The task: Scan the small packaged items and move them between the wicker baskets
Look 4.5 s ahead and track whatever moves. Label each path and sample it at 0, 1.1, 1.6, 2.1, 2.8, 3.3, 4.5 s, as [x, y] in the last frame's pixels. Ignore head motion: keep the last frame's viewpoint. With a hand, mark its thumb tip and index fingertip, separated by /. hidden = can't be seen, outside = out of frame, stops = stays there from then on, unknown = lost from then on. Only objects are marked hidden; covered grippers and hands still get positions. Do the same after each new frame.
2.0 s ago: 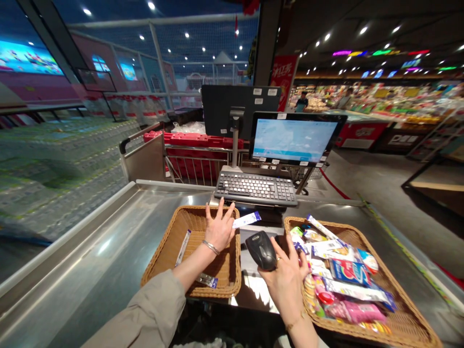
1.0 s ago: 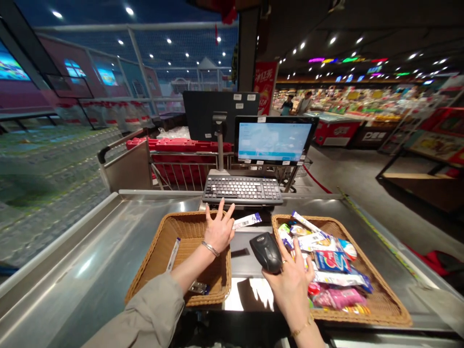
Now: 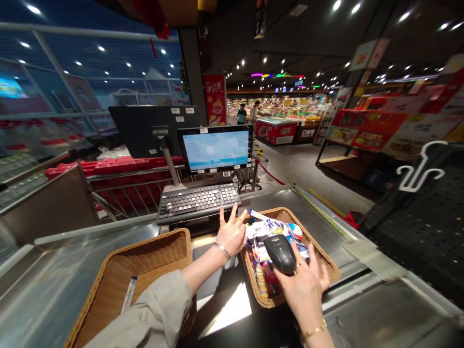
black handheld barcode scanner: [280, 253] [306, 255] [282, 247] [239, 251] [209, 266] [209, 267] [218, 267]
white and blue stick packet: [257, 229] [278, 230] [265, 235] stops
white and blue stick packet: [166, 331] [166, 331] [166, 331] [166, 331] [166, 331] [166, 331] [175, 289]
left hand: [246, 235]/[245, 232] [274, 239]/[270, 235] [249, 236]/[250, 226] [191, 243]/[194, 237] [157, 295]/[159, 286] [150, 337]/[162, 319] [166, 302]/[162, 290]
right hand: [276, 260]/[282, 253] [303, 260]/[309, 256] [277, 255]/[285, 246] [237, 260]/[241, 247] [208, 278]/[212, 272] [208, 278]/[213, 276] [218, 279]/[221, 274]

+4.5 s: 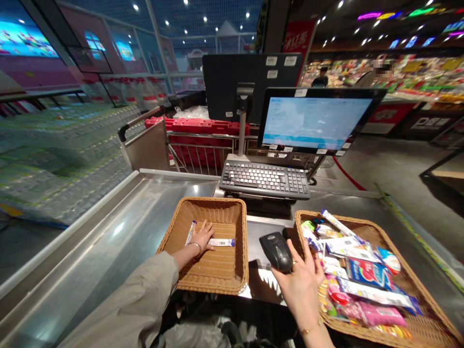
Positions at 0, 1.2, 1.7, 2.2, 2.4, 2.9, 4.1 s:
white and blue stick packet: [221, 243] [222, 234] [227, 228] [234, 222] [238, 221] [242, 220] [248, 219]
left hand: [214, 250]/[212, 239] [213, 239]/[214, 232] [216, 231]/[216, 228] [223, 226]/[222, 222] [227, 225]/[225, 221] [231, 224]/[230, 220] [237, 224]/[235, 218]
right hand: [275, 263]/[278, 259] [278, 267]/[281, 259] [277, 266]/[277, 263] [274, 265]/[274, 261] [274, 265]/[273, 260] [273, 264]/[271, 256] [276, 265]/[272, 251]

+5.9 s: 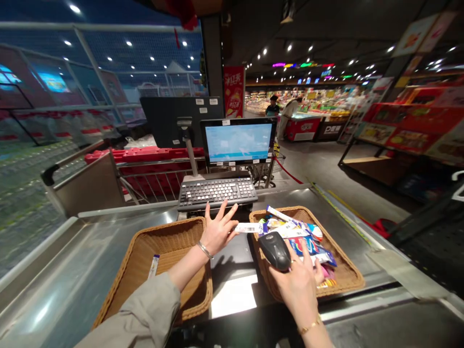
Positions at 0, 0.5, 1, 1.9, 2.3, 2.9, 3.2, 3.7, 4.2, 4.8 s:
black handheld barcode scanner: [275, 250] [313, 258] [326, 264] [296, 248] [257, 244] [226, 253] [222, 256] [223, 258] [227, 255] [228, 253]
white and blue stick packet: [249, 228] [280, 227] [291, 226] [281, 229] stops
white and blue stick packet: [153, 269] [153, 269] [153, 269] [153, 269] [153, 269] [153, 269] [153, 269] [153, 269] [140, 292] [177, 256]
left hand: [239, 230]/[237, 225] [269, 232]/[266, 227] [285, 232]/[281, 227] [263, 230]/[259, 211] [221, 236]/[217, 219] [173, 251]/[175, 239] [158, 259]/[165, 260] [170, 266]/[171, 258] [172, 265]/[174, 260] [173, 261]/[179, 258]
right hand: [271, 258]/[277, 247] [310, 266]/[315, 262] [321, 270]/[326, 266] [291, 255]/[298, 249] [256, 252]/[260, 241] [226, 264]/[229, 255] [221, 266]/[225, 260] [222, 266]/[226, 261] [226, 264]/[230, 260] [228, 263]/[231, 258]

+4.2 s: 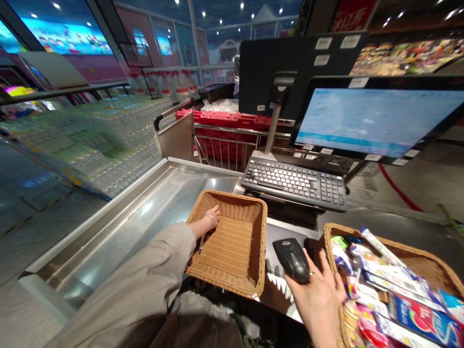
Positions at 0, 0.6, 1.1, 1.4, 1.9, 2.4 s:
black handheld barcode scanner: [291, 259] [293, 257] [297, 261] [297, 262] [297, 264] [298, 268]
white and blue stick packet: [202, 242] [239, 231] [239, 240] [239, 243] [240, 248] [240, 253]
left hand: [222, 226]/[224, 222] [225, 225]/[230, 224] [228, 241]/[227, 233] [227, 241]/[226, 236] [226, 242]/[230, 236] [227, 244]/[232, 239]
right hand: [290, 269]/[292, 265] [292, 269]/[294, 264] [296, 273]/[299, 268] [296, 275]/[298, 269] [296, 276]/[300, 269] [297, 281]/[300, 275]

